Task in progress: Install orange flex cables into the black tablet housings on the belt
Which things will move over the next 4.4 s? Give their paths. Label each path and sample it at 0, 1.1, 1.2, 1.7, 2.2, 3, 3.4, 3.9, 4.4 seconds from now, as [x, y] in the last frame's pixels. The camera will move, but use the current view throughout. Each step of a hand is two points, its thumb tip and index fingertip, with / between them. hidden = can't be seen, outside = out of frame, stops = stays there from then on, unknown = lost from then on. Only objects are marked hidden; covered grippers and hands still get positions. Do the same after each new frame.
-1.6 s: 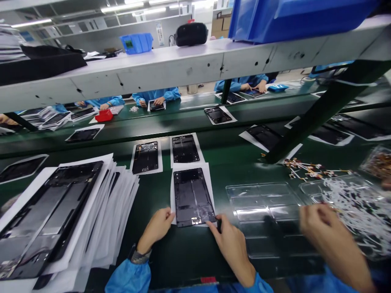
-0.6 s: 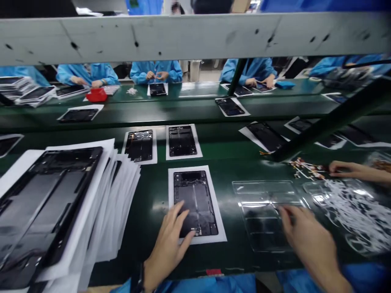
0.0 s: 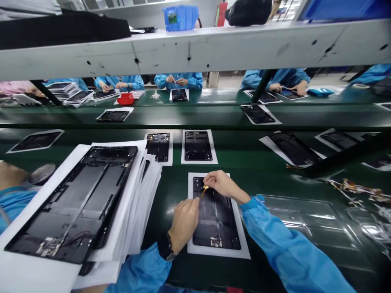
left hand: [195, 205]/[199, 199] [196, 200]/[201, 196] [197, 200]/[201, 196] [200, 204]/[203, 202] [200, 205]/[203, 204] [202, 205]/[203, 204] [202, 211]/[204, 203] [198, 213]/[203, 204] [195, 214]/[200, 203]
right hand: [205, 183]/[204, 184] [197, 184]/[200, 176] [197, 185]/[200, 176] [198, 182]/[200, 175] [199, 182]/[201, 175] [199, 182]/[201, 174] [202, 181]/[202, 176] [214, 195]/[217, 199] [204, 201]/[210, 210]

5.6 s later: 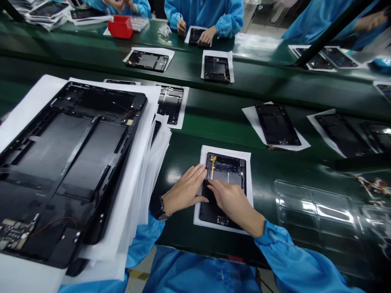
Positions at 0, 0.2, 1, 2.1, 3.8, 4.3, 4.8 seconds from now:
black tablet housing on white sheet: [224, 190] [224, 190] [224, 190] [220, 178] [321, 91] stops
orange flex cable: [212, 169] [213, 168] [217, 173] [228, 163] [266, 74] stops
left hand: [207, 201]/[211, 171] [207, 201]/[212, 171] [206, 203]/[211, 168] [213, 139]/[212, 140] [234, 146]/[227, 145] [223, 133]/[221, 128] outside
right hand: [211, 187]/[209, 186] [209, 186]/[209, 188] [214, 184]/[210, 182] [276, 227]/[267, 218] [299, 259]/[275, 251] unknown

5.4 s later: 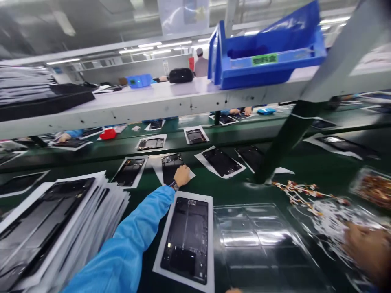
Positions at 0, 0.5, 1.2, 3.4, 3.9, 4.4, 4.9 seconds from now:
black tablet housing on white sheet: [186, 238] [186, 238] [188, 234] [181, 256] [186, 257] stops
orange flex cable: hidden hidden [251, 224] [219, 231] [179, 227] [169, 223] [170, 229]
left hand: [188, 177]/[188, 172] [169, 181]/[168, 181] [167, 240]/[164, 248] outside [179, 249]/[182, 235] [160, 234]/[165, 229] [164, 241]/[169, 236]
right hand: [256, 258]/[248, 255] [248, 254]/[246, 249] [234, 229]/[239, 230] [228, 222]/[230, 216] [180, 219]/[180, 217] [173, 214]/[173, 215] [173, 216]/[178, 209]

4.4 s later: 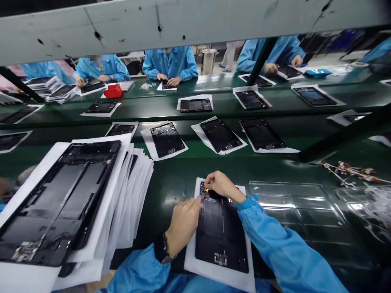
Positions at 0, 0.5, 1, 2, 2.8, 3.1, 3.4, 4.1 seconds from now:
left hand: [200, 206]/[202, 201] [204, 212]/[208, 208] [204, 213]/[208, 211] [207, 218]/[209, 213] [198, 230]/[207, 220] [198, 231]/[205, 219] stops
right hand: [207, 187]/[206, 187] [206, 188]/[211, 181] [207, 186]/[213, 180] [217, 181]/[216, 180] [211, 217]/[209, 218] [208, 218]/[205, 219] [208, 218]/[204, 214] [211, 218]/[207, 220]

